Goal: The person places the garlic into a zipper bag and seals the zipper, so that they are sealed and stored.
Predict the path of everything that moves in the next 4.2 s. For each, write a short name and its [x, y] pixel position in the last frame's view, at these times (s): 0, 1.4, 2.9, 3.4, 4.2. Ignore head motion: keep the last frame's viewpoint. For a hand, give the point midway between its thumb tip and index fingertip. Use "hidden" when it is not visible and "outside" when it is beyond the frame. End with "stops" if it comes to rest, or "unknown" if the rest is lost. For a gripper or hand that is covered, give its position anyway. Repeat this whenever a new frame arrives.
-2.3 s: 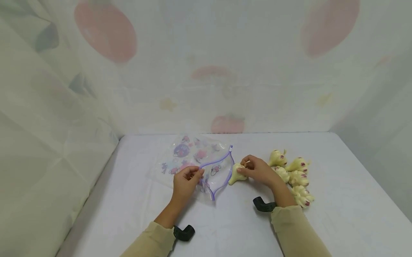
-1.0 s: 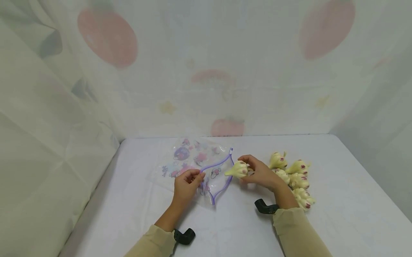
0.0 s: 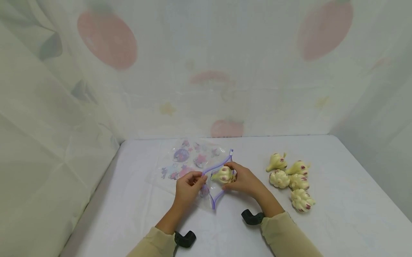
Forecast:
garlic bulb: [224, 175] [215, 175] stops
garlic bulb: [277, 161] [277, 161] [250, 168] [248, 168] [247, 166]
right hand: [218, 178] [241, 159] [249, 159] [247, 163] [242, 162]

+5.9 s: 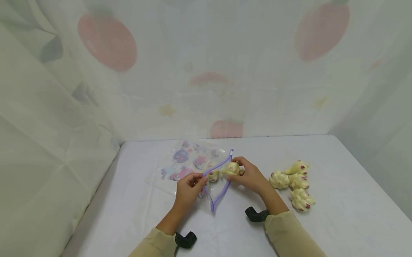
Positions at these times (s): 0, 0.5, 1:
garlic bulb: [232, 169] [228, 170] [223, 172]

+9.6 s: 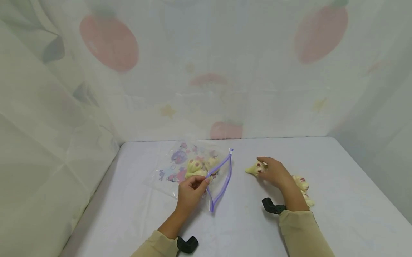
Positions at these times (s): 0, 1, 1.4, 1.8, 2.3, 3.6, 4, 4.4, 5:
garlic bulb: [256, 168] [252, 168] [251, 162] [239, 169] [225, 175] [220, 179] [218, 179] [216, 179] [207, 167]
right hand: [254, 167] [247, 167] [244, 163] [233, 168] [220, 178] [218, 179] [219, 182] [213, 183] [207, 185]

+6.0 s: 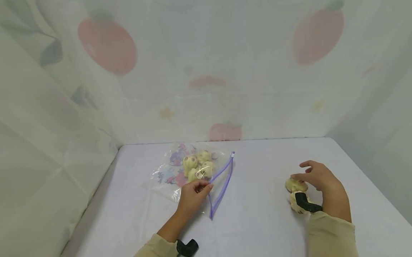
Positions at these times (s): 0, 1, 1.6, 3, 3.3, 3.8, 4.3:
garlic bulb: [296, 186] [265, 176] [254, 177] [238, 173] [229, 176] [223, 181] [218, 185]
right hand: [292, 172] [257, 178] [244, 180] [233, 174] [225, 178] [219, 183] [218, 187]

